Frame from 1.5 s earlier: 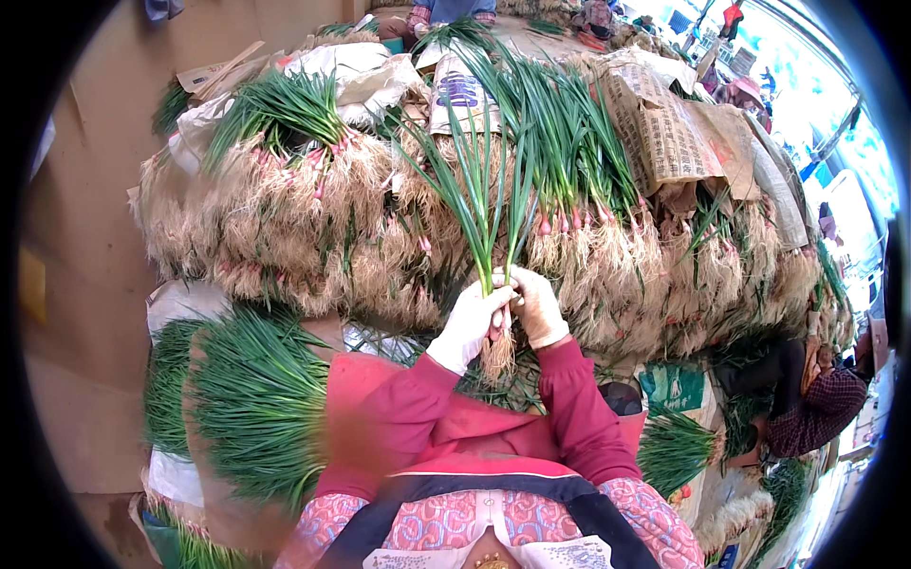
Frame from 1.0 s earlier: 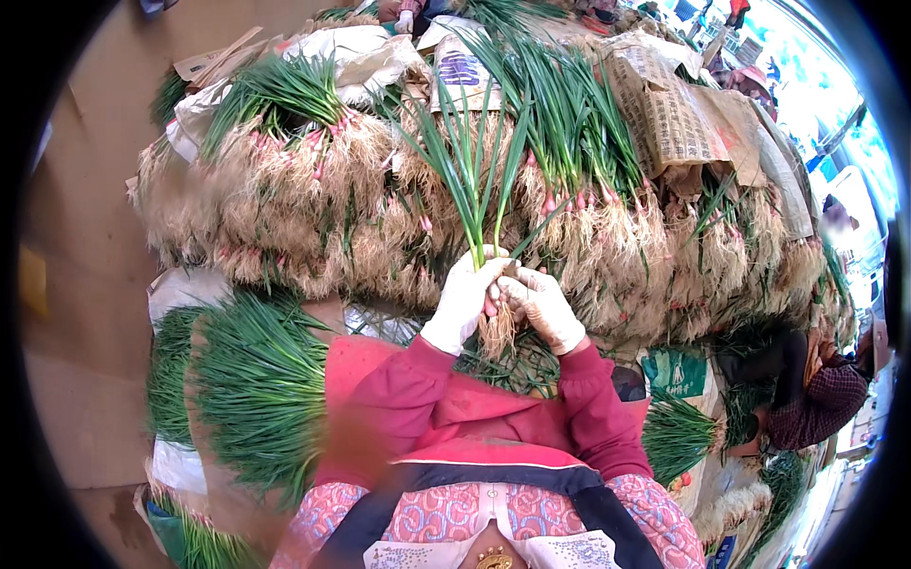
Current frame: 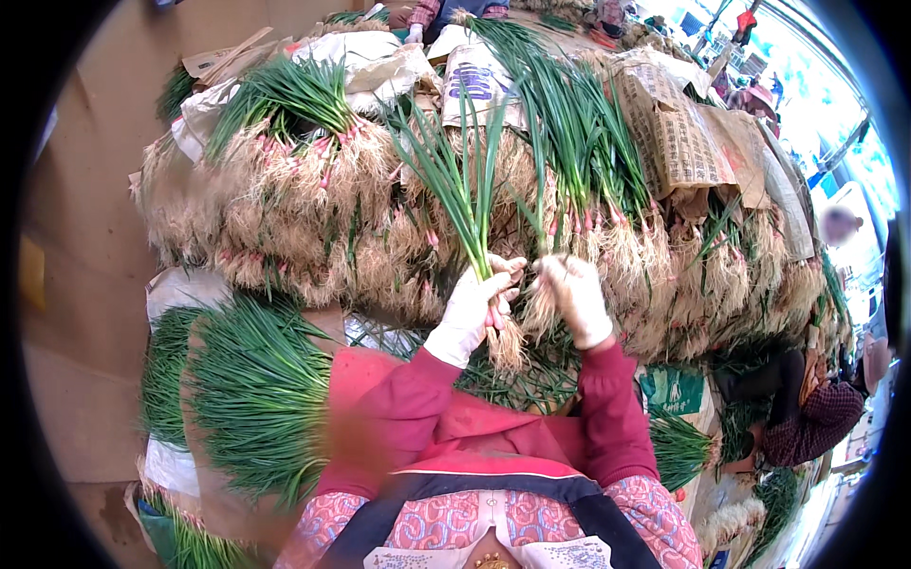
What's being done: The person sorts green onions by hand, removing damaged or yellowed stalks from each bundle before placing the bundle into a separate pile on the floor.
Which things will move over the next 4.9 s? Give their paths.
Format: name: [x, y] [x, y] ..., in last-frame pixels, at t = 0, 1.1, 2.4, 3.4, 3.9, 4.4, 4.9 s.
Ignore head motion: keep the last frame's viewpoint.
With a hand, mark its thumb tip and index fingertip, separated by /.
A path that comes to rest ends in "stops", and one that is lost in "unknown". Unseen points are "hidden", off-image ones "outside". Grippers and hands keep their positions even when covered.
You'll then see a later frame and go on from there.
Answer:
bunch of green onions: [473, 230] [489, 241] [492, 242] [485, 237] [480, 238] [486, 242] [482, 249]
left hand: [505, 274]/[506, 266] [512, 305]/[515, 290] [521, 289]/[519, 281] [517, 286]/[524, 265] [520, 282]/[521, 272] [521, 295]/[519, 285] [517, 300]/[520, 290]
right hand: [549, 258]/[540, 267] [536, 255]/[518, 257] [541, 236]/[520, 236] [574, 222]/[579, 223] [551, 274]/[543, 276] [535, 251]/[525, 259] [525, 267]/[532, 274]

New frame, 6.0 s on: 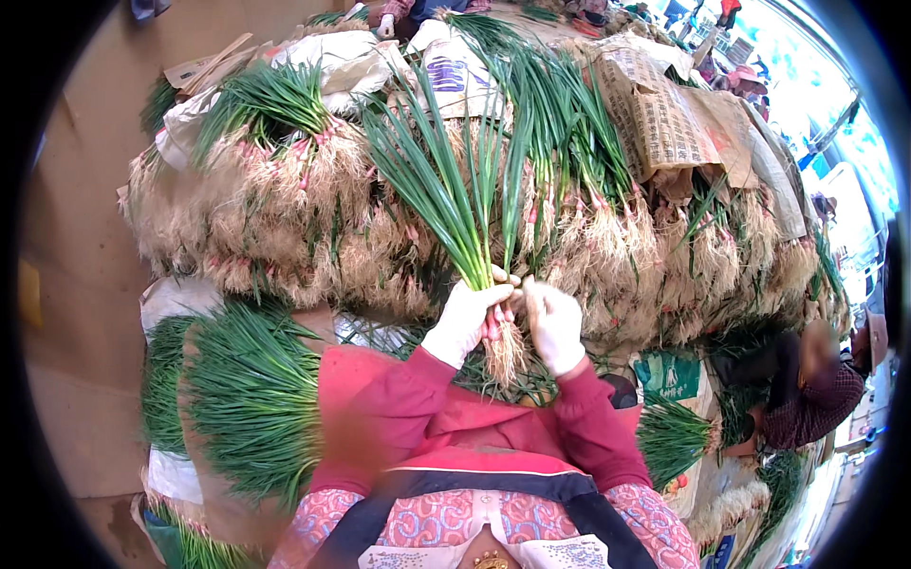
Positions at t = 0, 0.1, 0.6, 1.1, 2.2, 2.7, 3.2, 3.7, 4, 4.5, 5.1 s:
bunch of green onions: [468, 245] [469, 242] [456, 241] [457, 235] [480, 246] [459, 241] [449, 239] [448, 232] [462, 240] [460, 242] [452, 238]
left hand: [503, 287]/[503, 279] [502, 289]/[501, 280] [494, 283]/[494, 273] [496, 276]/[497, 258] [520, 305]/[520, 294] [497, 282]/[506, 279] [489, 272]/[499, 262] [487, 273]/[492, 250] [505, 277]/[507, 268] [497, 291]/[499, 280] [490, 285]/[490, 280]
right hand: [520, 285]/[524, 286] [515, 262]/[512, 270] [515, 255]/[524, 268] [561, 185]/[560, 190] [540, 233]/[533, 240] [513, 257]/[505, 265] [502, 304]/[506, 303] [551, 213]/[557, 211] [515, 295]/[510, 296] [520, 248]/[501, 250] [498, 247]/[494, 272]

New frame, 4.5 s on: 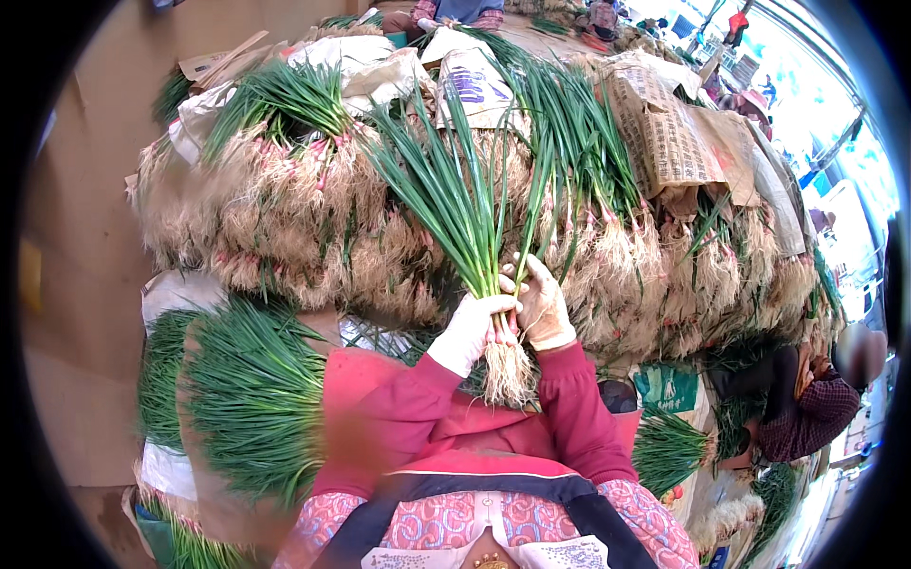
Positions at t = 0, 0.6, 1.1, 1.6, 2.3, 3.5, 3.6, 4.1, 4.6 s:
left hand: [509, 298]/[510, 287] [503, 291]/[503, 287] [502, 286]/[502, 264] [507, 284]/[508, 270] [506, 292]/[506, 289] [509, 288]/[509, 276] [518, 292]/[519, 285] [516, 300]/[515, 290] [507, 300]/[508, 288]
right hand: [532, 257]/[513, 259] [511, 256]/[506, 280] [517, 263]/[528, 270] [557, 259]/[556, 263] [519, 264]/[524, 277] [544, 265]/[542, 276] [533, 295]/[530, 302] [533, 277]/[525, 291] [508, 263]/[503, 273]

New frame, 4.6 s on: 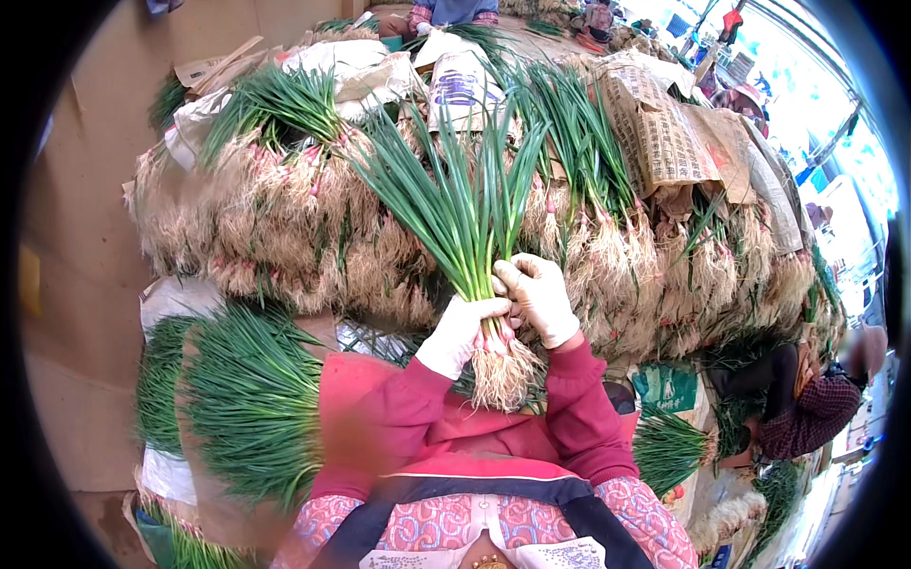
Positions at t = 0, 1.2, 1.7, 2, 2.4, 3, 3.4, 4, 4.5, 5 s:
left hand: [503, 303]/[504, 291] [496, 287]/[498, 271] [501, 295]/[500, 280] [501, 306]/[499, 294] [500, 301]/[501, 286] [498, 308]/[495, 292] [500, 307]/[502, 288] [504, 297]/[510, 280] [512, 296]/[511, 290] [513, 298]/[510, 292]
right hand: [503, 266]/[499, 276] [547, 261]/[548, 261] [515, 252]/[500, 258] [542, 271]/[528, 284] [533, 315]/[534, 312] [502, 265]/[494, 270] [518, 281]/[527, 291] [570, 228]/[574, 230] [530, 262]/[521, 271] [606, 229]/[609, 220]

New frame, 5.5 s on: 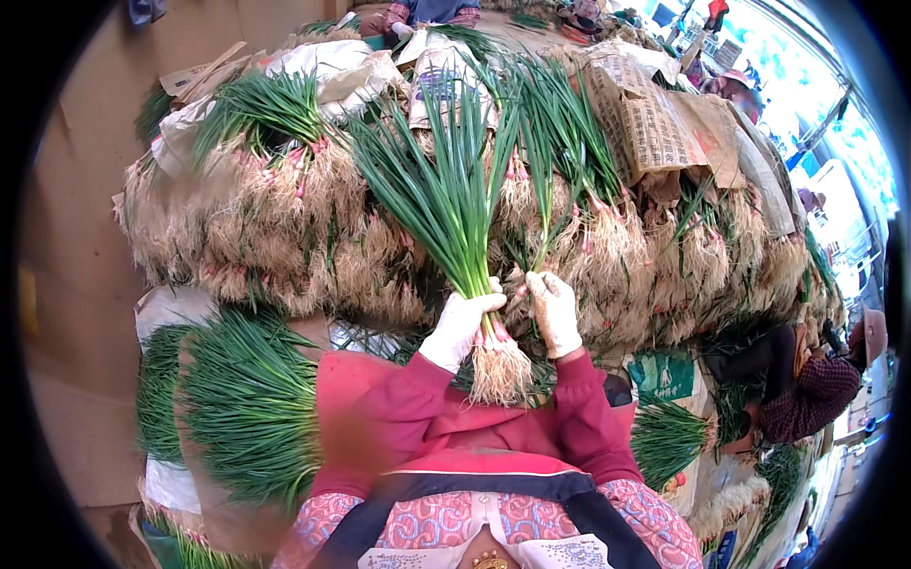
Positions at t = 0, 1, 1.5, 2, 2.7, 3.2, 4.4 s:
bunch of green onions: [464, 250] [466, 254] [464, 258] [476, 251] [459, 252] [433, 240] [459, 252]
left hand: [502, 298]/[501, 289] [498, 304]/[501, 293] [498, 300]/[501, 295] [514, 298]/[517, 284] [494, 289]/[507, 285] [473, 281]/[475, 255] [496, 290]/[500, 283]
right hand: [527, 277]/[520, 287] [523, 304]/[518, 314] [508, 283]/[504, 295] [505, 333]/[509, 336] [512, 302]/[501, 304] [524, 227]/[521, 218] [511, 316]/[499, 314]

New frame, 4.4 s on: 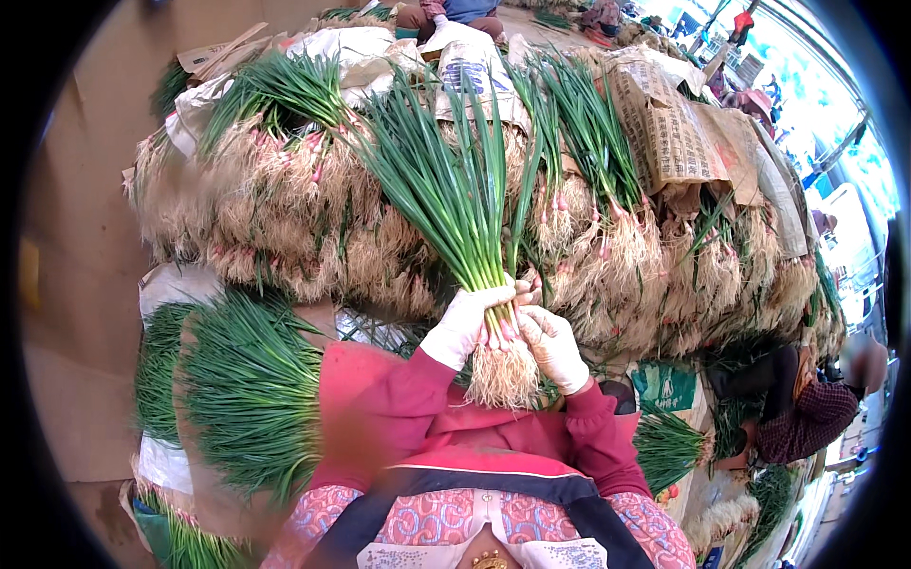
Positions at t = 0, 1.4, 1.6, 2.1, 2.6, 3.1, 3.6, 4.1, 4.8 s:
bunch of green onions: [475, 248] [433, 246] [454, 243] [462, 246] [465, 251] [467, 251] [462, 243] [470, 243] [462, 253]
single green onion stalk: hidden hidden hidden hidden hidden hidden [519, 204] outside hidden
left hand: [511, 289]/[515, 282] [470, 304]/[473, 273] [493, 285]/[501, 260] [500, 287]/[507, 275] [500, 295]/[509, 290] [500, 298]/[504, 294] [507, 298]/[513, 296] [521, 306]/[523, 297] [503, 299]/[511, 284]
right hand: [524, 316]/[511, 313] [501, 269]/[504, 268] [561, 195]/[564, 199] [538, 259]/[535, 257] [514, 251]/[502, 257] [516, 281]/[500, 287] [520, 295]/[527, 289] [473, 86]/[459, 83] [598, 215]/[594, 206]

